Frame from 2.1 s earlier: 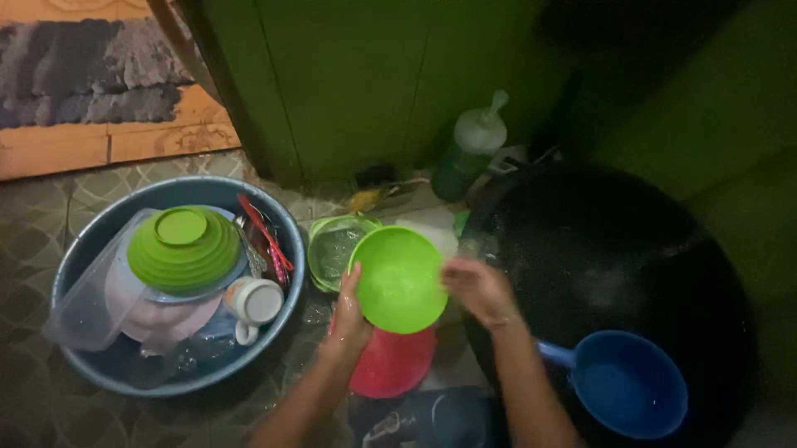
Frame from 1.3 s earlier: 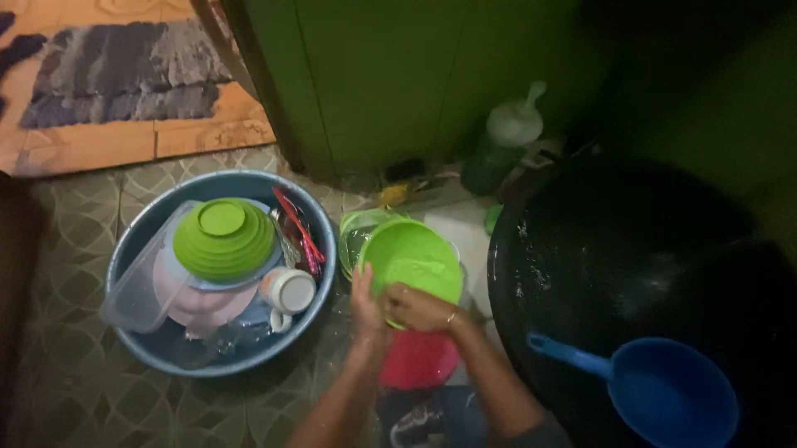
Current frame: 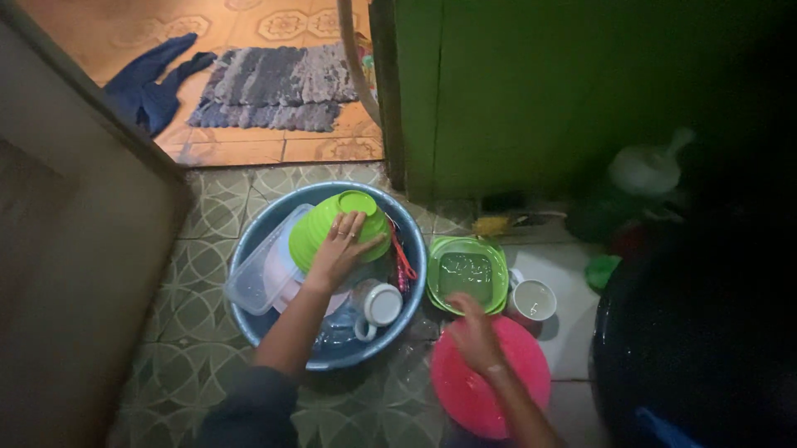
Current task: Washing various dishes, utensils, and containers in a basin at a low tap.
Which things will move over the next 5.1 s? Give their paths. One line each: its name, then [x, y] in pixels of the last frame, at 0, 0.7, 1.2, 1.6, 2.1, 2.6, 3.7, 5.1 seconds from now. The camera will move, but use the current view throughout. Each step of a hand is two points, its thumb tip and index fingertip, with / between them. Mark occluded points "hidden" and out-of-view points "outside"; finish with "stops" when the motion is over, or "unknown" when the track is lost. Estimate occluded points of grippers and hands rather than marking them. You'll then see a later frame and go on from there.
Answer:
small clear grey container: [464, 275] [474, 274] [450, 287] [519, 315] [541, 322] [542, 326] [510, 316] [341, 275]
left hand: [363, 253]/[383, 236] [360, 263]/[379, 238] [440, 301]/[433, 271] [490, 306]/[480, 281] [518, 288]/[520, 283] [510, 289]/[515, 294] [497, 268]/[492, 276] [474, 289]/[450, 264]
right hand: [455, 325]/[449, 297] [439, 279]/[463, 252] [458, 288]/[460, 282] [632, 326]/[645, 315] [687, 312]/[676, 307] [605, 325]/[587, 315] [522, 287]/[522, 272] [502, 293]/[497, 288]

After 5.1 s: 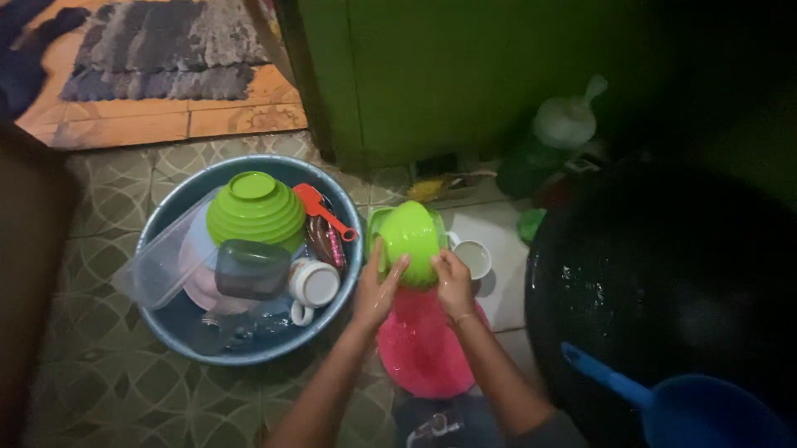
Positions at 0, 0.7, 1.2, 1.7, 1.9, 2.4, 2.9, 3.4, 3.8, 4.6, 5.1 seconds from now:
round green ribbed bowl: [411, 244] [465, 293] [478, 292] [463, 299] [468, 296] [464, 293] [450, 268] [440, 276] [388, 271] [237, 257] [236, 258]
left hand: [402, 261]/[377, 238] [450, 257]/[451, 266] [477, 317]/[482, 269] [456, 330]/[500, 315] [451, 328]/[499, 322] [451, 282]/[454, 248] [410, 253]/[414, 249] [425, 282]/[386, 244] [348, 280]/[330, 260] [208, 277]/[190, 248] [293, 287]/[250, 259]
right hand: [434, 260]/[429, 256] [585, 269]/[571, 266] [620, 274]/[608, 267] [618, 286]/[609, 288] [587, 274]/[567, 274] [494, 289]/[502, 256] [530, 276]/[506, 277] [492, 260]/[460, 260] [414, 267]/[410, 260] [340, 258]/[343, 233] [382, 267]/[387, 269]

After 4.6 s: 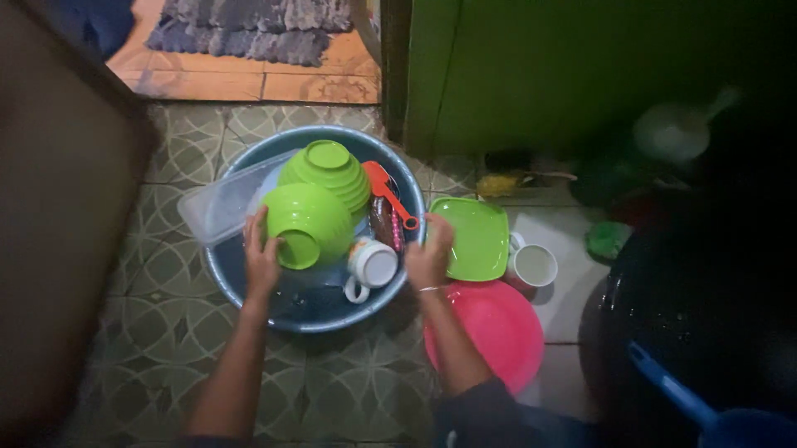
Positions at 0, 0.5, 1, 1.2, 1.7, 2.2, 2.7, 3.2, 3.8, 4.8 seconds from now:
round green ribbed bowl: [305, 225] [330, 237] stops
square green bowl: [471, 239] [472, 236] [526, 261] [562, 310] [564, 313] [629, 333] [621, 341] [611, 340] [589, 329] [529, 299]
left hand: [277, 241]/[263, 209] [367, 268]/[332, 234] [464, 254]/[467, 249] [485, 279]/[486, 257] [521, 259]/[526, 258] [547, 334]/[595, 345] [542, 349]/[591, 375] [553, 350]/[593, 371] [520, 303]/[532, 267] [492, 324]/[525, 309]
right hand: [409, 244]/[417, 219] [446, 259]/[450, 262] [517, 304]/[510, 290] [680, 296]/[671, 289] [722, 306]/[704, 311] [720, 296]/[689, 300] [681, 286]/[652, 293] [677, 287]/[650, 299] [719, 305]/[702, 295] [562, 287]/[514, 272]

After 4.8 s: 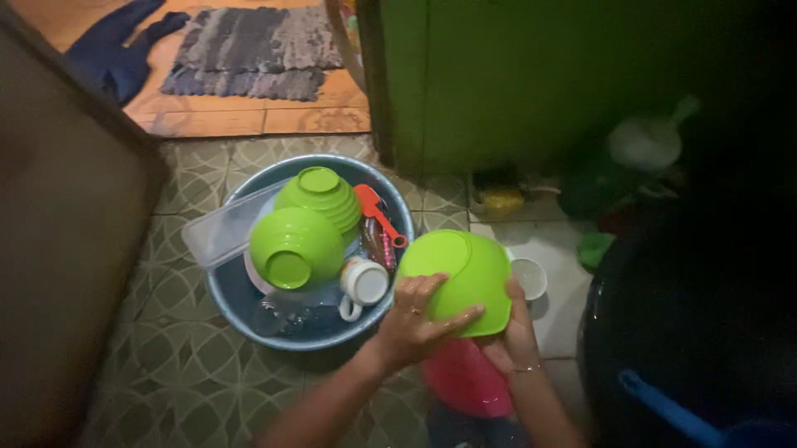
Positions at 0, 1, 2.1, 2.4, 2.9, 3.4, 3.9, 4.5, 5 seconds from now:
square green bowl: [455, 281] [306, 205] [247, 243] [251, 244] [248, 238] [238, 262] [275, 248] stops
white printed mug: [527, 280] [527, 280] [527, 280] [527, 280] [525, 283] [525, 287] [490, 295] [532, 303] [544, 309]
left hand: [447, 316]/[470, 298] [339, 225]/[337, 194] [307, 262]/[268, 234] [307, 266]/[263, 236] [286, 249]/[219, 236] [286, 266]/[211, 263] [471, 315]/[442, 266] [487, 279]/[519, 282] [504, 277]/[527, 284]
right hand: [515, 281]/[473, 270] [377, 299]/[370, 282] [425, 291]/[430, 276] [439, 293]/[447, 277] [498, 306]/[512, 285] [512, 300]/[512, 300] [510, 300]/[497, 294] [644, 297]/[624, 294] [515, 338]/[508, 300]

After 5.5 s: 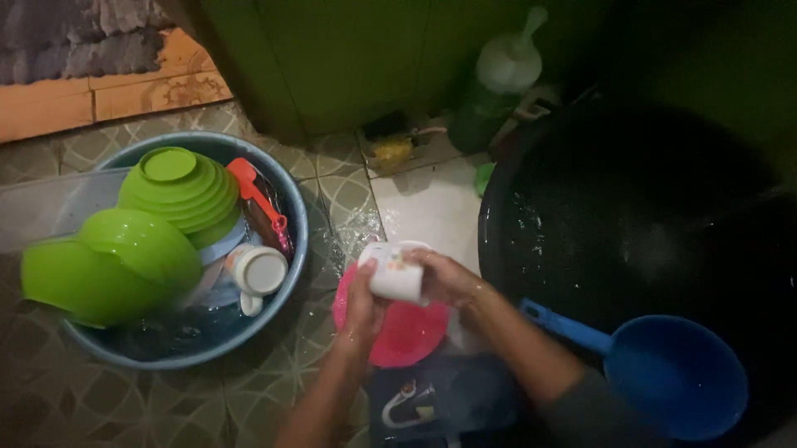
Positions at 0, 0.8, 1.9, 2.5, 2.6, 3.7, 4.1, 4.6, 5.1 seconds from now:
white printed mug: [397, 273] [411, 259] [407, 270] [356, 271] [319, 277] [194, 330] stops
pink plastic plate: [395, 317] [395, 317] [395, 317] [395, 317] [395, 317] [395, 317] [391, 308] [407, 261] [428, 269]
left hand: [367, 263]/[380, 246] [390, 229]/[411, 240] [434, 291]/[405, 225] [388, 284]/[354, 240] [355, 285]/[313, 248] [234, 347]/[195, 308] [297, 326]/[269, 299] [398, 266]/[392, 256] [395, 235]/[401, 231]
right hand: [410, 253]/[398, 261] [417, 305]/[398, 274] [547, 226]/[531, 228] [403, 270]/[397, 246] [367, 278]/[360, 253] [327, 350]/[341, 311] [374, 351]/[377, 342] [410, 302]/[411, 290] [527, 223]/[504, 226]

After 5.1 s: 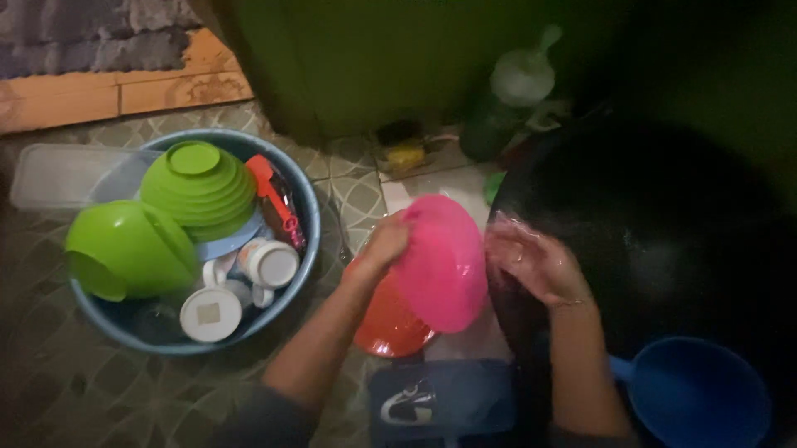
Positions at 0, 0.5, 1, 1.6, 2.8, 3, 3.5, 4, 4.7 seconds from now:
pink plastic plate: [440, 263] [465, 245] [466, 227] [461, 243] [435, 211] [447, 226] [438, 246] [260, 198] [236, 193]
left hand: [409, 229]/[415, 226] [433, 246]/[456, 228] [440, 259]/[476, 263] [443, 252]/[471, 252] [363, 226]/[367, 212] [377, 216]/[380, 208] [380, 204]/[387, 204] [270, 210]/[212, 189] [245, 224]/[161, 224]
right hand: [539, 222]/[517, 225] [562, 215]/[542, 215] [578, 218]/[562, 213] [536, 220]/[516, 215] [590, 219]/[581, 212] [511, 208]/[488, 210] [416, 291]/[411, 275] [368, 244]/[385, 204] [351, 283]/[362, 266]

